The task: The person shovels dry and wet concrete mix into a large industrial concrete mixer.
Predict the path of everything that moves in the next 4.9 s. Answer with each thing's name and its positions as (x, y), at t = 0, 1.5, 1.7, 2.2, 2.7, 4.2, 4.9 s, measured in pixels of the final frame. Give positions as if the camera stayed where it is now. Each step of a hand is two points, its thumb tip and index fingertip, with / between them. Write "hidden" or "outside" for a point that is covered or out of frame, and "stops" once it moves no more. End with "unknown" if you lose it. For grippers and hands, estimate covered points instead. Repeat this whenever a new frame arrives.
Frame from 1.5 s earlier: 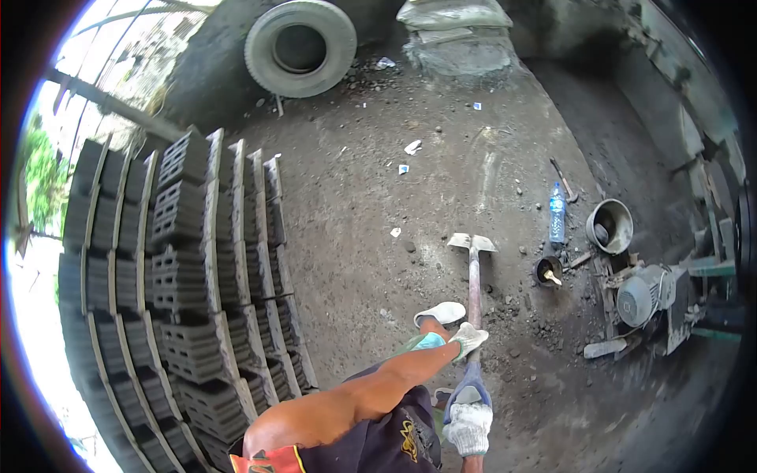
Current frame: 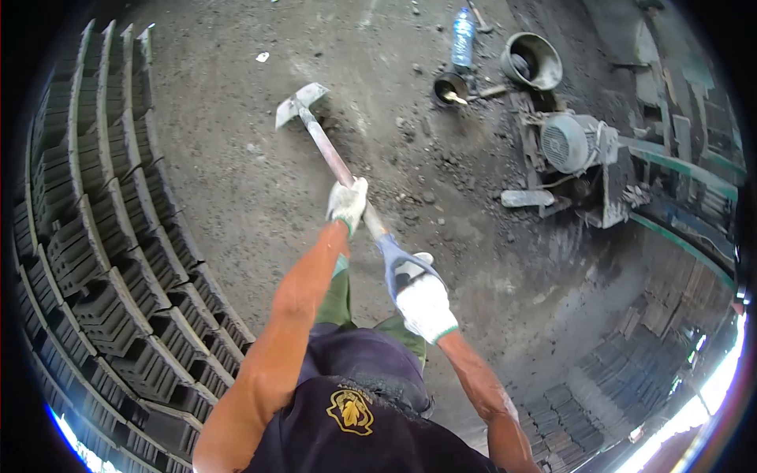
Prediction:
square shovel with blue and orange handle: (358, 201) (485, 256) (478, 288) (533, 356) (512, 290) (525, 301) (514, 290)
left hand: (364, 181)/(361, 193) (475, 272)/(459, 268) (476, 297)/(457, 291) (477, 290)/(470, 288) (515, 266)/(513, 276) (529, 294)/(526, 295) (515, 282)/(513, 282)
right hand: (413, 305)/(414, 305) (441, 371)/(445, 368) (449, 384)/(454, 380) (508, 396)/(514, 387) (520, 364)/(530, 355) (579, 367)/(580, 366) (573, 349)/(573, 348)

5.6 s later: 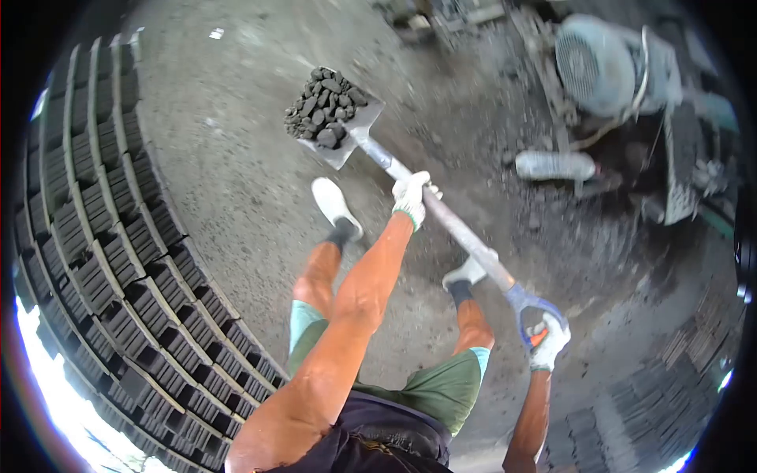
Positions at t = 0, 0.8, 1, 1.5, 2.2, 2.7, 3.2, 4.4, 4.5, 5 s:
square shovel with blue and orange handle: (432, 203) (92, 106) (89, 81) hidden hidden hidden hidden hidden hidden hidden
pile of dark concrete chunks: (324, 106) (128, 92) (122, 105) (106, 48) hidden hidden hidden hidden hidden hidden
left hand: (428, 176)/(423, 179) (104, 86)/(109, 91) (103, 68)/(109, 72) unknown
right hand: (548, 318)/(550, 319) (87, 67)/(86, 114) unknown

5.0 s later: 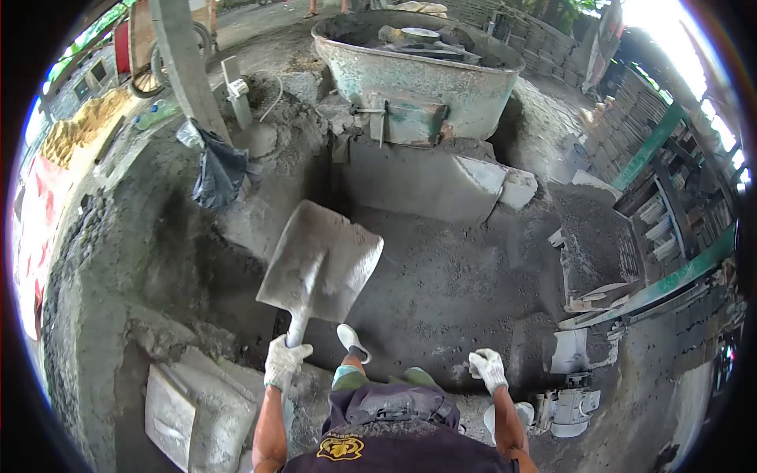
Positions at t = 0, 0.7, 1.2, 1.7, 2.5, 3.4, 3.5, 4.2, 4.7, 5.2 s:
square shovel with blue and orange handle: (297, 328) (292, 256) (280, 251) (270, 247) (313, 199) (308, 193) (308, 193) (302, 196) (291, 200) (282, 227)
small cement-coated trowel: hidden (252, 165) (252, 165) (248, 164) (315, 175) (345, 165) (336, 174) (319, 167) (323, 139) (245, 152)
left hand: (309, 347)/(300, 348) (304, 259)/(300, 265) (289, 253)/(288, 259) (278, 244)/(278, 250) (321, 201)/(316, 206) (316, 195)/(310, 200) (315, 195)/(309, 199) (309, 198)/(302, 201) (296, 202)/(292, 207) (286, 228)/(281, 237)
right hand: (472, 356)/(472, 356) (388, 192)/(388, 196) (265, 165)/(268, 162) (253, 175)/(254, 168) (329, 172)/(330, 167) (354, 174)/(353, 166) (350, 176)/(347, 168) (332, 167)/(327, 159) (325, 150)/(328, 146) (261, 161)/(263, 160)

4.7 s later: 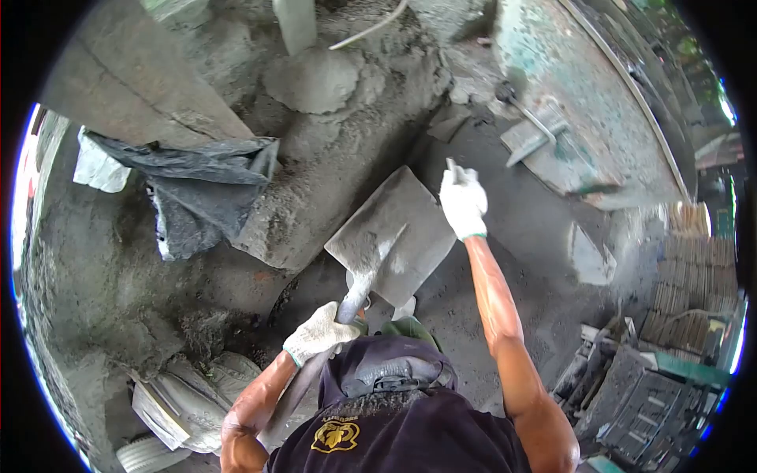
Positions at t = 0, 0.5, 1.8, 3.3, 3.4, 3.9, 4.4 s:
square shovel with blue and orange handle: (348, 310) (319, 320) (601, 256) (541, 316) (532, 308) (502, 287) (490, 281)
small cement-coated trowel: (453, 174) (286, 122) (279, 146) stops
left hand: (358, 334)/(347, 325) (327, 340)/(314, 334) (618, 254)/(611, 246) (368, 323)/(368, 328) (363, 320)/(363, 324) (328, 280)/(329, 284) (338, 356)/(343, 355)
right hand: (443, 183)/(451, 172) (309, 145)/(315, 135) (587, 340)/(578, 317) (559, 308)/(567, 307) (550, 302)/(557, 300) (523, 278)/(524, 278) (520, 273)/(523, 263)

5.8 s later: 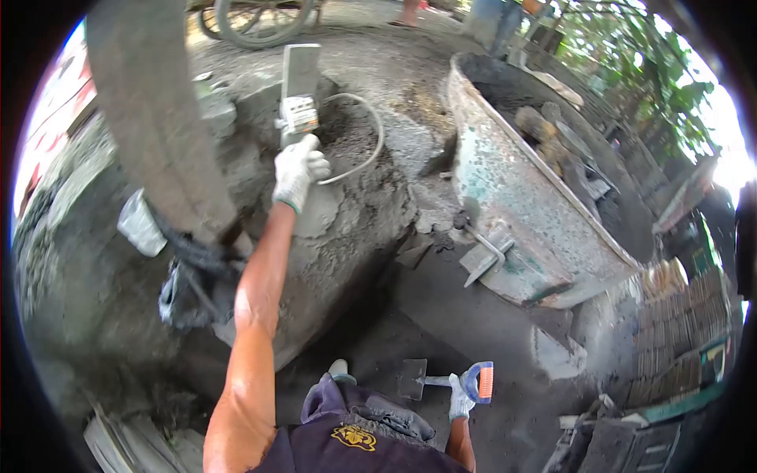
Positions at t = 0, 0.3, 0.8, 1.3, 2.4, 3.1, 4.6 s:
square shovel with blue and orange handle: (442, 381) (448, 377) (452, 370) (454, 371) (465, 375) (472, 375) (621, 238)
left hand: (313, 141)/(309, 153) (304, 122)/(315, 128) (312, 120)/(318, 130) (312, 120)/(319, 130) (308, 119)/(319, 129) (344, 146)/(353, 153) (479, 238)/(474, 232)
right hand: (451, 377)/(466, 373) (446, 374)/(448, 379) (458, 365)/(458, 374) (461, 365)/(455, 373) (467, 371)/(471, 378) (477, 372)/(479, 376) (682, 184)/(679, 191)

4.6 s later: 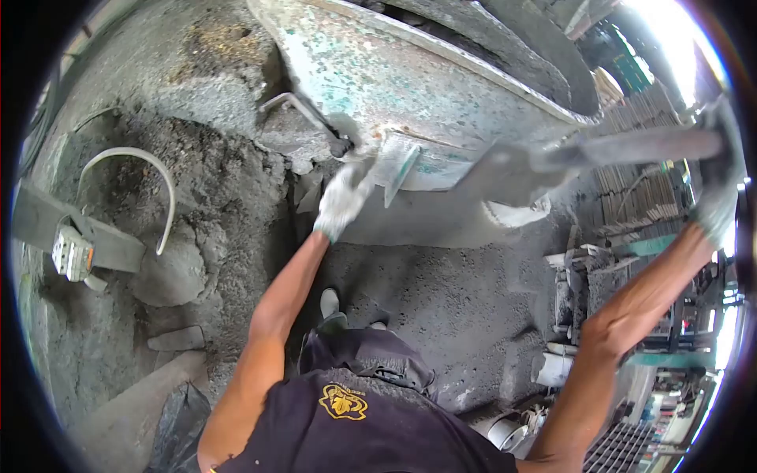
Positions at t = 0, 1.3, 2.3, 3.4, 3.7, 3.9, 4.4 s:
square shovel with blue and orange handle: (603, 151) (503, 400) (474, 369) (474, 296) (457, 301) (453, 317) (464, 308)
curved metal mixer hatch door: (432, 168) (543, 220) stops
left hand: (370, 182)/(360, 170) (467, 344)/(468, 351) (510, 363)/(503, 354) (490, 259)/(486, 261) (471, 267)/(468, 269) (469, 289)/(466, 290) (465, 261)/(462, 263)
right hand: (712, 107)/(699, 103) (515, 423)/(522, 408) (492, 466)/(490, 466) (476, 408)/(477, 409) (458, 417)/(458, 416) (451, 427)/(451, 428) (484, 420)/(486, 420)

